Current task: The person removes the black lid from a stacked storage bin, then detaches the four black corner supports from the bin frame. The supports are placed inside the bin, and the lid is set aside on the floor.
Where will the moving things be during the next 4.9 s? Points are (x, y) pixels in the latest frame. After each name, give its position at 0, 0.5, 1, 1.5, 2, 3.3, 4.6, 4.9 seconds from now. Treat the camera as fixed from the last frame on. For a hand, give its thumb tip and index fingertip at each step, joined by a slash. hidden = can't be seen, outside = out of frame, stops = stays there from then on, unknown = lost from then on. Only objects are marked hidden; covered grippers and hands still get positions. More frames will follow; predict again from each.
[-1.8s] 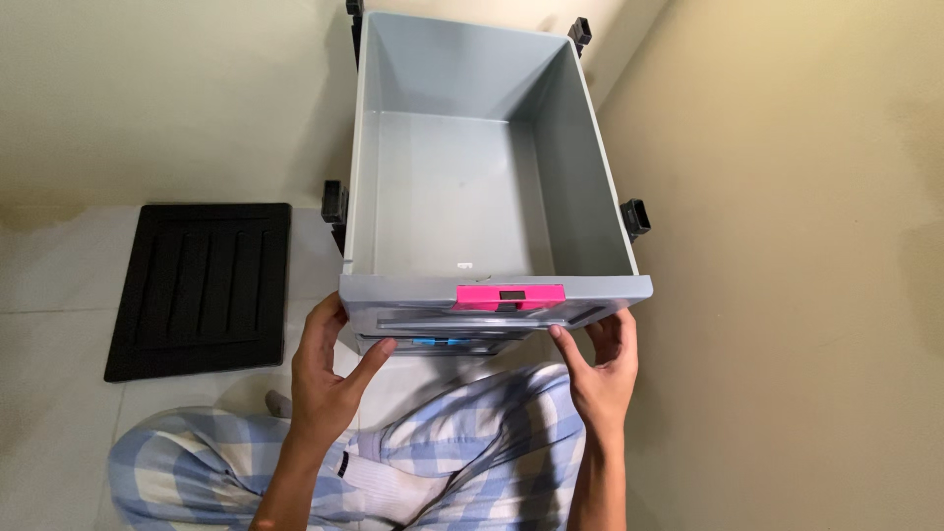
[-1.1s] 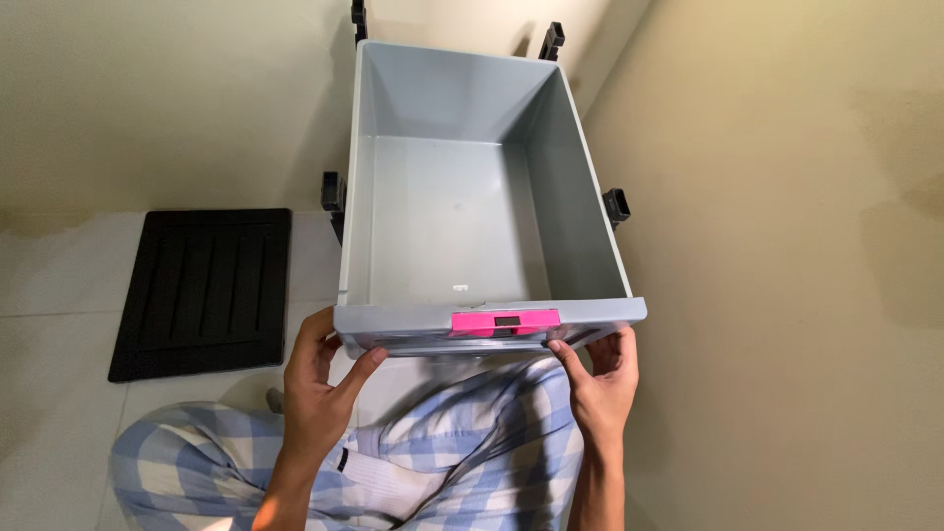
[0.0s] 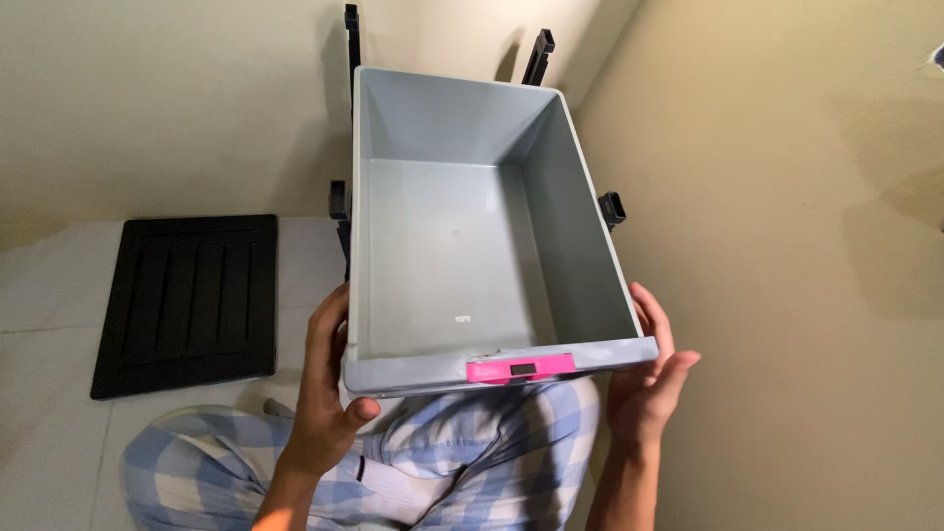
gray drawer bin with pink latch: (472, 239) (491, 249) (454, 249) (462, 269) (469, 326) (482, 458) (179, 515) (146, 433)
left hand: (370, 404)/(348, 293) (389, 360)/(366, 290) (336, 376)/(325, 294) (350, 379)/(336, 304) (355, 451)/(339, 360) outside/(316, 500) outside outside
right hand: (696, 359)/(635, 292) (667, 321)/(635, 272) (619, 335)/(601, 281) (631, 349)/(609, 310) (632, 396)/(618, 363) outside/(663, 509) outside/(381, 479) (307, 478)/(329, 403)

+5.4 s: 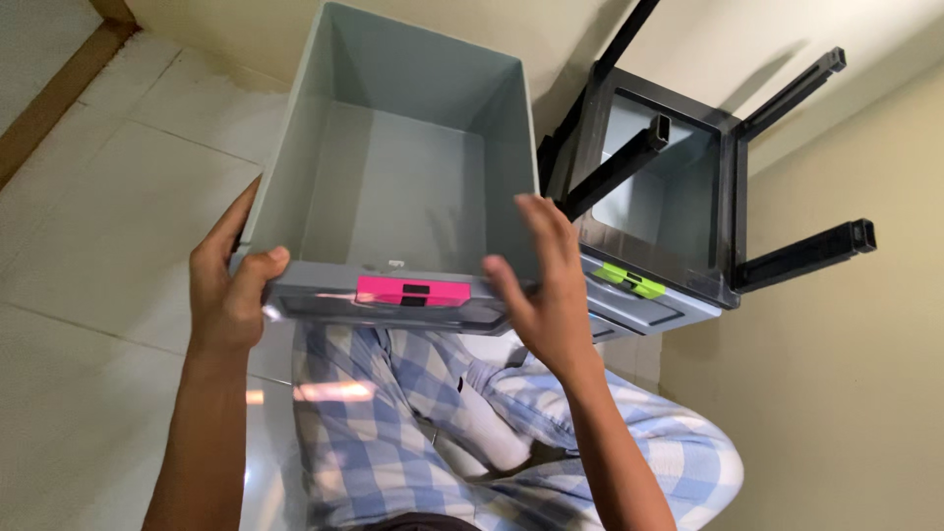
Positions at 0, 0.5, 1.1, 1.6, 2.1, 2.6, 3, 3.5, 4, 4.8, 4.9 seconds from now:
gray drawer bin with pink latch: (406, 180) (408, 129) (423, 111) (420, 119) (422, 127) (413, 139) (419, 149) (408, 143) (403, 139) (385, 131) (385, 131)
black ribbed lid: (436, 186) (436, 186) (436, 186) (320, 106) (289, 86) (204, 21) outside outside outside (297, 1) (299, 4)
left hand: (276, 260)/(271, 179) (301, 188)/(293, 126) (320, 210)/(285, 196) (331, 231)/(284, 200) (287, 206)/(257, 194) (204, 182)/(174, 170) (185, 161)/(148, 147) (143, 140)/(98, 124) (177, 105)/(130, 90) (271, 163)/(242, 155) (280, 173)/(255, 164)
right hand: (481, 265)/(521, 201) (436, 236)/(441, 211) (439, 209)/(440, 189) (434, 215)/(436, 200) (432, 216)/(435, 204) (419, 228)/(419, 211) (418, 233)/(419, 216) (407, 233)/(406, 216) (384, 228)/(395, 196) (352, 177)/(376, 138) (343, 177)/(377, 132)

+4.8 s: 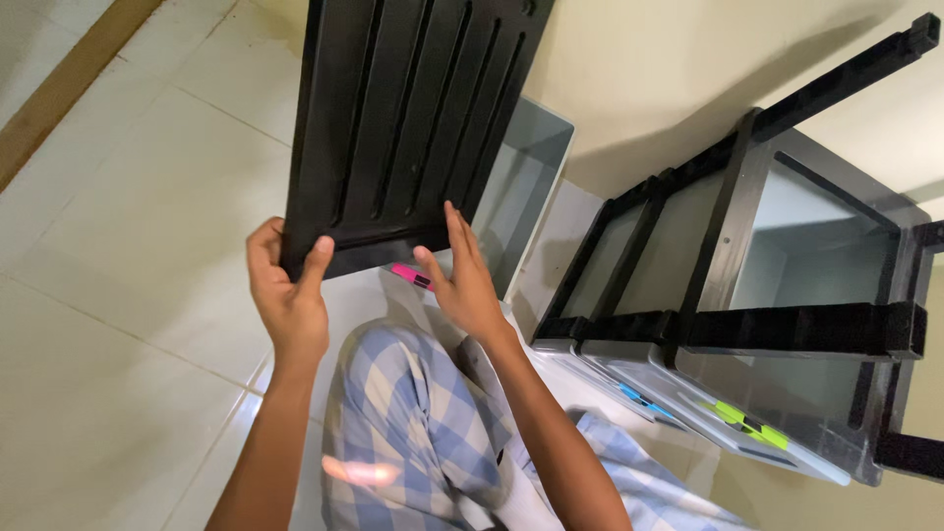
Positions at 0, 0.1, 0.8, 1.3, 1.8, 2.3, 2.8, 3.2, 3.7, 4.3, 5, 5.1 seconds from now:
gray drawer bin with pink latch: (479, 199) (479, 199) (479, 199) (479, 199) (479, 199) (479, 199) (479, 199) (479, 199) (424, 166) (365, 142) (336, 130) (334, 130)
black ribbed lid: (413, 111) (416, 109) (470, 137) (485, 131) (421, 107) (387, 125) (371, 129) (268, 89) stops
left hand: (325, 240)/(291, 222) (334, 251)/(304, 231) (394, 288)/(375, 271) (410, 227)/(396, 172) (350, 173)/(327, 125) (331, 181)/(311, 150) (330, 189)/(309, 165) (348, 213)/(311, 186) (328, 219)/(316, 210) (270, 191)/(247, 181) (234, 177)/(210, 169) (231, 176)/(208, 168)
right hand: (415, 253)/(449, 202) (405, 254)/(452, 197) (403, 243)/(450, 191) (410, 246)/(457, 192) (398, 220)/(438, 151) (385, 221)/(418, 164) (409, 266)/(424, 238) (440, 290)/(467, 246) (424, 292)/(467, 240) (379, 279)/(407, 225) (359, 271)/(381, 226) (357, 271)/(380, 225)

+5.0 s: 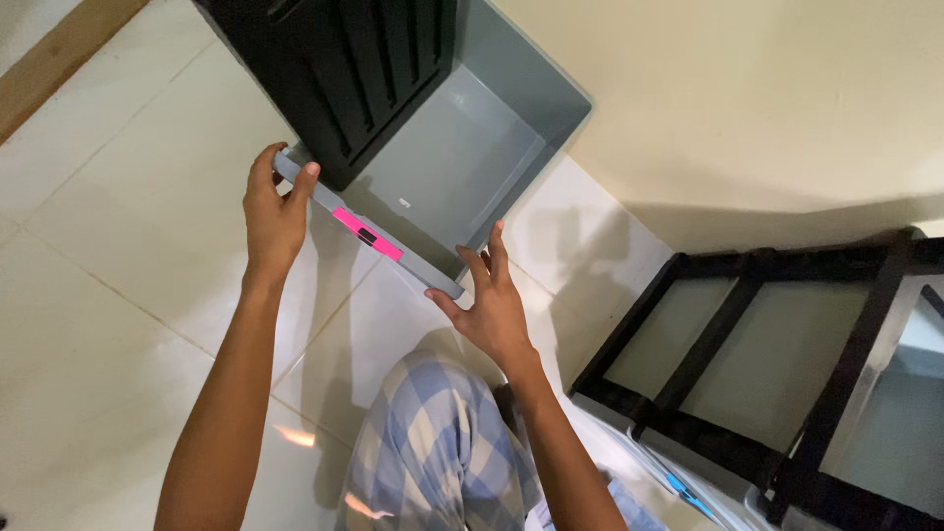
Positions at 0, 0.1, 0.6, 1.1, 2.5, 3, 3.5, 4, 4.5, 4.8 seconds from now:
black corner support post: (870, 504) (870, 504) (870, 504) (870, 504) (870, 504) (779, 473) outside (846, 530) (850, 528) (855, 528)
left hand: (314, 165)/(286, 145) (311, 162)/(283, 144) (311, 164)/(241, 136) (496, 312)/(474, 271) outside/(747, 478) outside/(798, 504) outside outside outside outside
right hand: (429, 295)/(460, 248) (426, 293)/(459, 246) (430, 296)/(468, 237) (581, 412)/(617, 368) outside outside outside/(807, 526) outside/(784, 518) stops

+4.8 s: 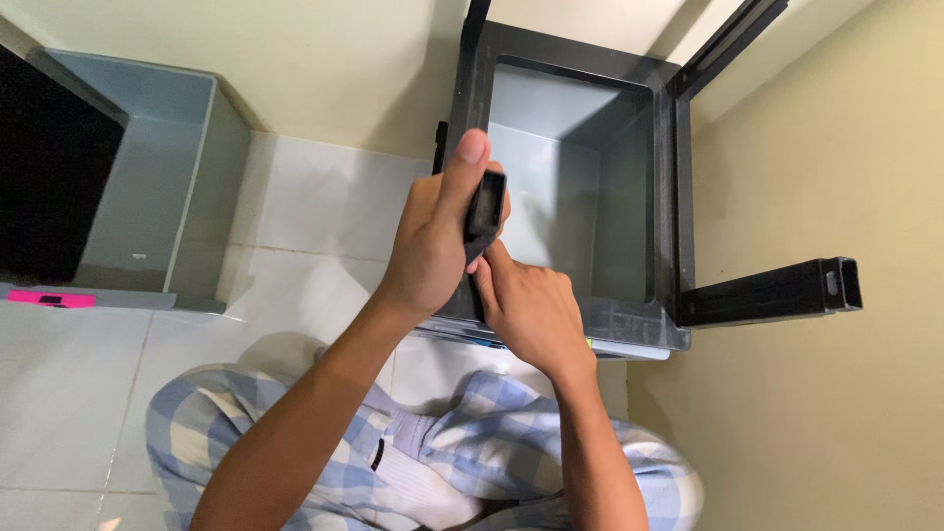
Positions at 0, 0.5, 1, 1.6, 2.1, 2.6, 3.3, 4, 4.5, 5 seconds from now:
black corner support post: (481, 224) (485, 226) (485, 249) (418, 211) (389, 270) (405, 333) (430, 363) (416, 365) (387, 353) (370, 347)
left hand: (461, 138)/(480, 234) (466, 143)/(481, 236) (466, 158)/(475, 245) (341, 81)/(412, 213) (263, 189)/(377, 256) (305, 273)/(387, 290) (334, 342)/(373, 320) (321, 350)/(362, 315) (336, 332)/(349, 308) (337, 296)/(344, 309)
right hand: (479, 263)/(484, 256) (479, 264)/(485, 261) (477, 269)/(485, 256) (476, 260)/(498, 275) (464, 279)/(471, 260) (443, 365)/(471, 308) (479, 376)/(508, 311) (473, 380)/(492, 327) (457, 377)/(438, 359) (450, 355)/(412, 384)

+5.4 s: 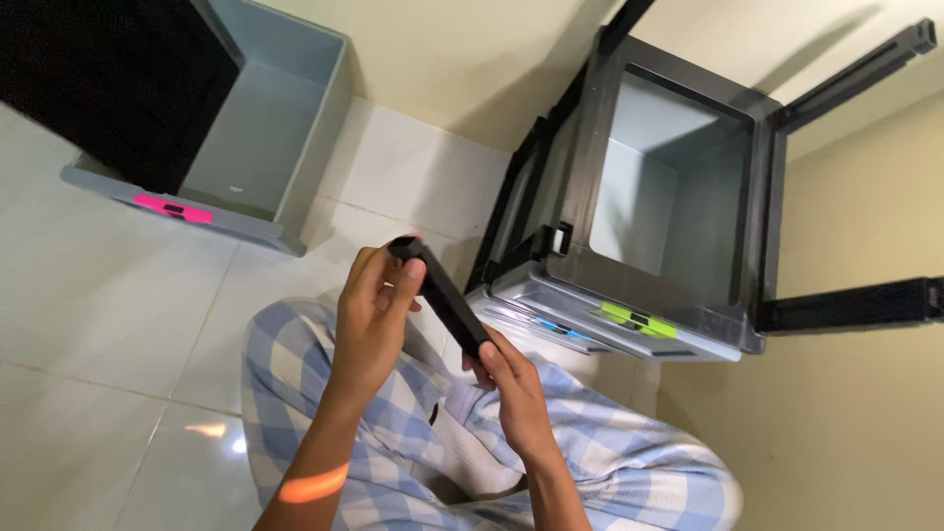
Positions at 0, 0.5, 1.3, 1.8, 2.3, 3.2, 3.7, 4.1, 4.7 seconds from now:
black corner support post: (443, 298) (384, 265) (223, 166) (254, 146) (288, 178) (304, 201) (249, 160) (249, 160) hidden
left hand: (418, 263)/(420, 244) (384, 271)/(379, 241) (230, 185)/(207, 148) (249, 155)/(252, 140) (281, 182)/(274, 179) (290, 197)/(299, 194) (242, 115)/(258, 117) (320, 169)/(334, 163) (551, 330)/(553, 318)
right hand: (487, 346)/(465, 335) (413, 312)/(436, 267) (317, 223)/(310, 193) (312, 197)/(289, 166) (336, 191)/(299, 146) (328, 186)/(297, 147) (340, 184)/(329, 148) (390, 230)/(384, 196) (626, 356)/(632, 333)

